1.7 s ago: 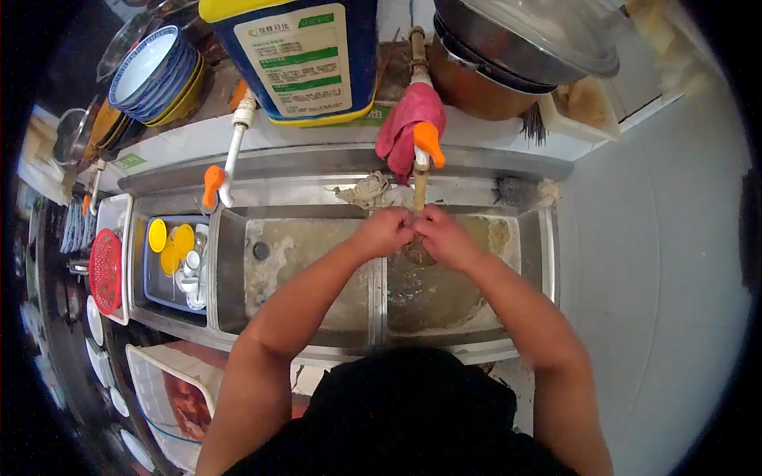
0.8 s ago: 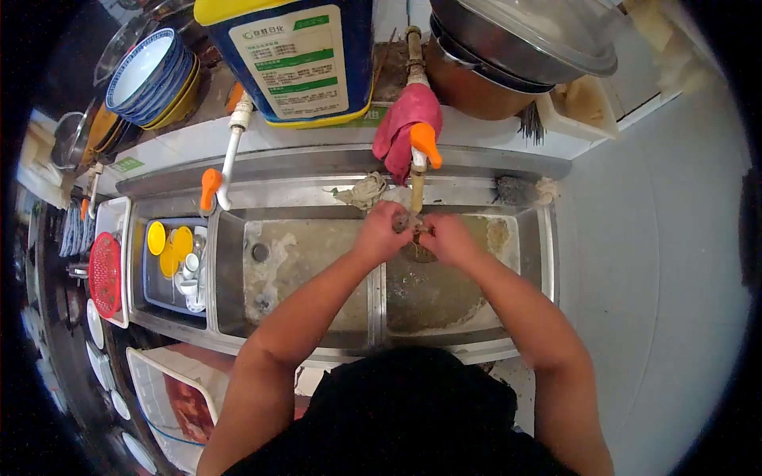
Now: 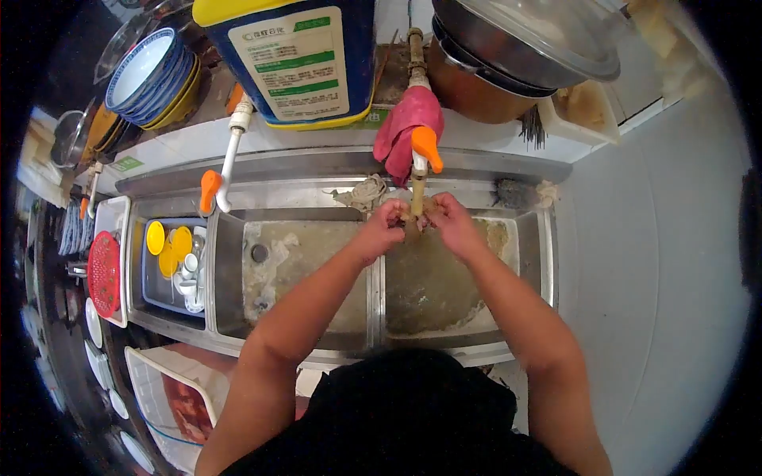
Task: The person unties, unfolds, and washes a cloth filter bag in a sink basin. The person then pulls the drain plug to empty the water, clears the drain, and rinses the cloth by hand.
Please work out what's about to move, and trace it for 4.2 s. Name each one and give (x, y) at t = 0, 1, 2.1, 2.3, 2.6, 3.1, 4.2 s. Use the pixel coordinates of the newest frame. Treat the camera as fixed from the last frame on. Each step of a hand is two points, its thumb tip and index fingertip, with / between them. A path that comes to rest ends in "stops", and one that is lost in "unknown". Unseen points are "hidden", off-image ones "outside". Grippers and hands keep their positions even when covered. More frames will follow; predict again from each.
tan cloth drawstring filter bag: (413, 223) (437, 246) (436, 251) (425, 257) (423, 259) (426, 268) (425, 273)
left hand: (404, 233)/(412, 218) (435, 258)/(431, 244) (433, 264)/(427, 252) (420, 249)/(424, 240) (418, 255)/(430, 247) (421, 264)/(440, 239) (422, 265)/(440, 245)
right hand: (427, 214)/(425, 208) (446, 252)/(448, 244) (441, 249)/(440, 253) (442, 249)/(442, 250) (460, 246)/(458, 240) (441, 264)/(438, 264) (453, 267)/(448, 274)

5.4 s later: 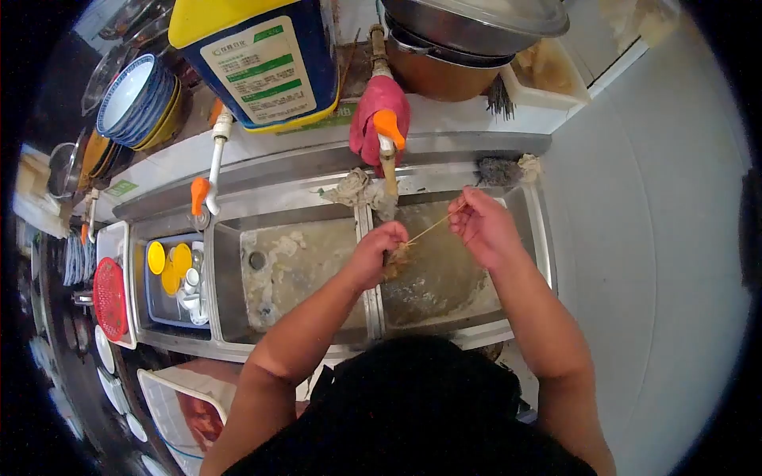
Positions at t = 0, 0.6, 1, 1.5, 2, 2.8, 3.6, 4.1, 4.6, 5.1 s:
tan cloth drawstring filter bag: (396, 259) (408, 257) (405, 256) (407, 256) (410, 261) (399, 252) (390, 241) (402, 228) (398, 242) (411, 249)
left hand: (396, 245)/(405, 243) (403, 254)/(409, 254) (403, 260)/(412, 256) (406, 265)/(419, 257) (409, 273)/(424, 260) (399, 255)/(411, 249) (376, 231)/(374, 230) (389, 227)/(386, 223) (367, 218)/(366, 217) (396, 253)/(390, 249)
right hand: (470, 190)/(463, 199) (502, 177)/(502, 189) (461, 218)/(462, 216) (451, 217)/(448, 222) (431, 261)/(424, 251) (522, 180)/(523, 174) (403, 255)/(406, 251) (411, 233)/(419, 225) (426, 258)/(426, 250) (439, 247)/(437, 241)

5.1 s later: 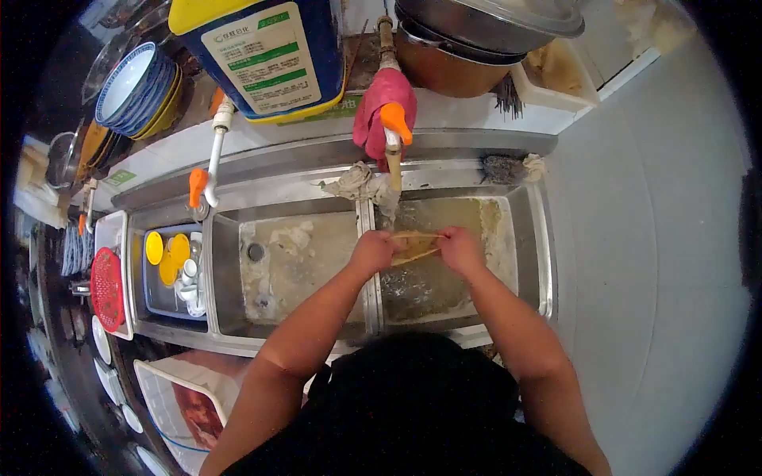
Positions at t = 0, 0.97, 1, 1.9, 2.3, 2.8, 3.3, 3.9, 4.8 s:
tan cloth drawstring filter bag: (413, 246) (410, 249) (409, 250) (419, 244) (420, 243) (425, 235) (428, 238) (426, 252) (492, 356)
left hand: (397, 249)/(391, 245) (399, 252)/(395, 246) (398, 253)/(393, 248) (407, 246)/(402, 235) (401, 231)/(404, 229) (407, 225)/(412, 222) (408, 230)/(409, 220) (410, 235)/(425, 233) (487, 339)/(485, 339)
right hand: (441, 245)/(440, 239) (430, 237)/(418, 234) (429, 239)/(416, 235) (437, 235)/(427, 232) (433, 239)/(430, 238) (446, 234)/(442, 231) (451, 237)/(449, 228) (447, 272)/(447, 247) (505, 368)/(504, 363)

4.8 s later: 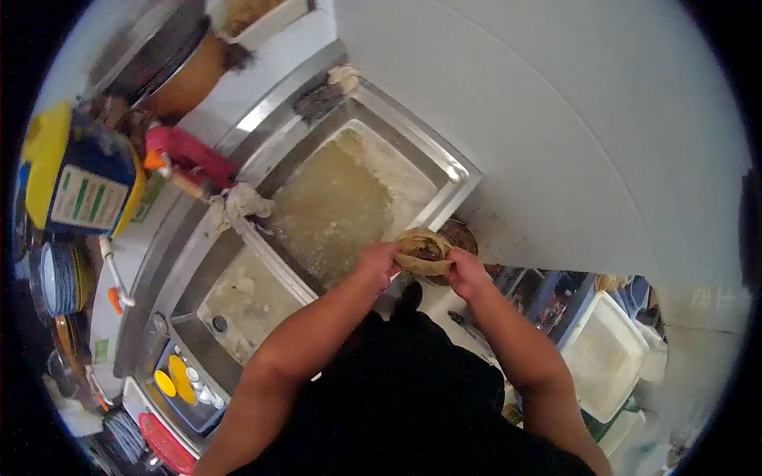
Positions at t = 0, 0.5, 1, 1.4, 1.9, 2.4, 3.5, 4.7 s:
tan cloth drawstring filter bag: (423, 252) (470, 268) (468, 259) (469, 256) (482, 253) (483, 212) (237, 206) (235, 210)
left hand: (400, 242)/(402, 243) (461, 258)/(467, 257) (456, 247)/(462, 249) (463, 248)/(457, 253) (481, 239)/(474, 245) (467, 199)/(466, 213) (196, 224)/(198, 223) (229, 222)/(231, 221)
right hand: (447, 253)/(442, 249) (482, 275)/(476, 271) (481, 266)/(478, 263) (480, 267)/(481, 268) (492, 254)/(496, 246) (483, 231)/(496, 214) (261, 149)/(266, 147) (230, 183)/(226, 187)

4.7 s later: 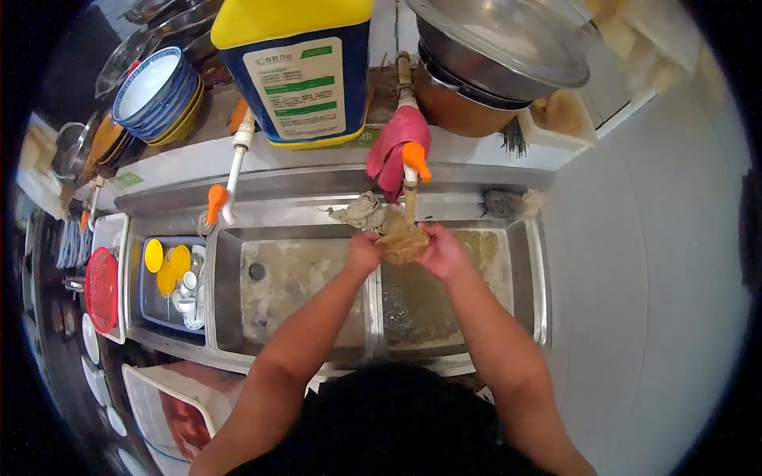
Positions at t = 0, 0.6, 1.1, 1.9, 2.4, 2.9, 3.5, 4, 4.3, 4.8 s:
tan cloth drawstring filter bag: (402, 242) (399, 242) (395, 236) (396, 242) (401, 244) (403, 246) (398, 230) (391, 228) (396, 229) (399, 232)
left hand: (384, 241)/(382, 239) (386, 235)/(390, 229) (374, 217)/(391, 217) (381, 224)/(394, 223) (393, 237)/(400, 231) (395, 223)/(403, 222) (371, 219)/(387, 215) (331, 200)/(341, 194) (348, 218)/(359, 213) (402, 252)/(398, 229)
right hand: (425, 225)/(417, 221) (415, 227)/(408, 228) (400, 245)/(403, 229) (402, 237)/(395, 230) (411, 230)/(404, 227) (413, 226)/(393, 222) (412, 218)/(397, 211) (446, 234)/(446, 233) (456, 215)/(452, 213) (411, 211)/(403, 204)

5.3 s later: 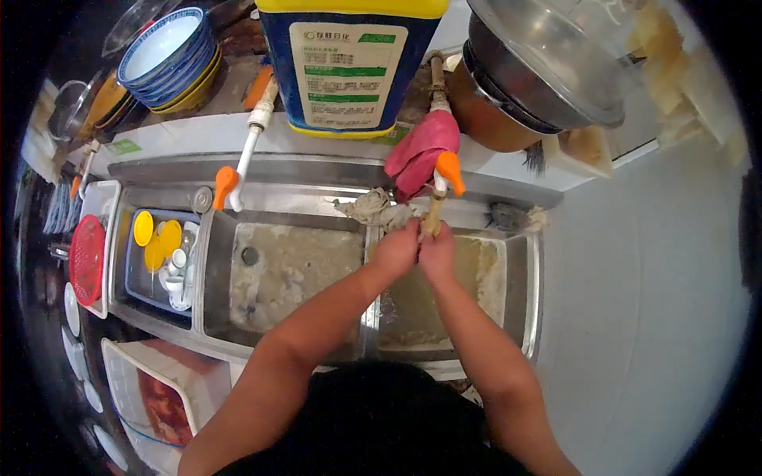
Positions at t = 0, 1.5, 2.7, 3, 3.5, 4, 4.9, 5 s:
tan cloth drawstring filter bag: (423, 232) (422, 270) (606, 172) (583, 139) stops
stained off-white cloth: (368, 207) (368, 207) (368, 207) (368, 207) (368, 207) (370, 204) (427, 259) (438, 255)
left hand: (415, 246)/(414, 229) (406, 236)/(407, 235) (383, 257)/(380, 266) (378, 259)/(381, 262) (404, 217)/(419, 225) (368, 208)/(364, 203) (407, 253)/(404, 248) (403, 252)/(403, 244)
right hand: (422, 230)/(425, 223) (432, 271)/(428, 273) (654, 164)/(638, 157) (626, 128)/(628, 131) (406, 225)/(396, 227) (424, 269)/(425, 266) (452, 250)/(452, 243) (462, 249)/(460, 244)

